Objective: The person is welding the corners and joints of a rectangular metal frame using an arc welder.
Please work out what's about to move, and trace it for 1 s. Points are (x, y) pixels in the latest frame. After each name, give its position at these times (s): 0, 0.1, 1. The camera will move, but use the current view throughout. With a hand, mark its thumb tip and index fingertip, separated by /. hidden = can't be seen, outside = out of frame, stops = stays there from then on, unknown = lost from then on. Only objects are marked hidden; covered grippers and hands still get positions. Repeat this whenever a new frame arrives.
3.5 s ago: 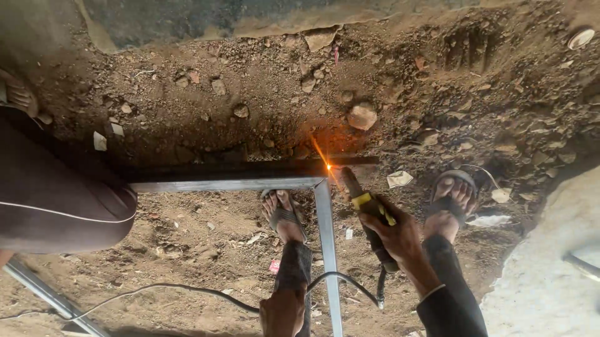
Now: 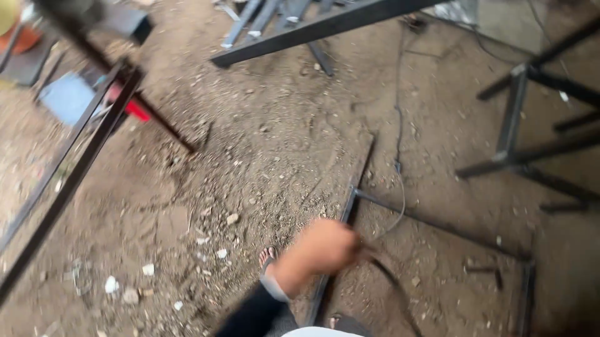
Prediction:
black and yellow welding electrode holder with cable: hidden (410, 317) (308, 254)
left hand: (363, 265)/(352, 258) (327, 245)/(303, 237) (290, 255)/(283, 243)

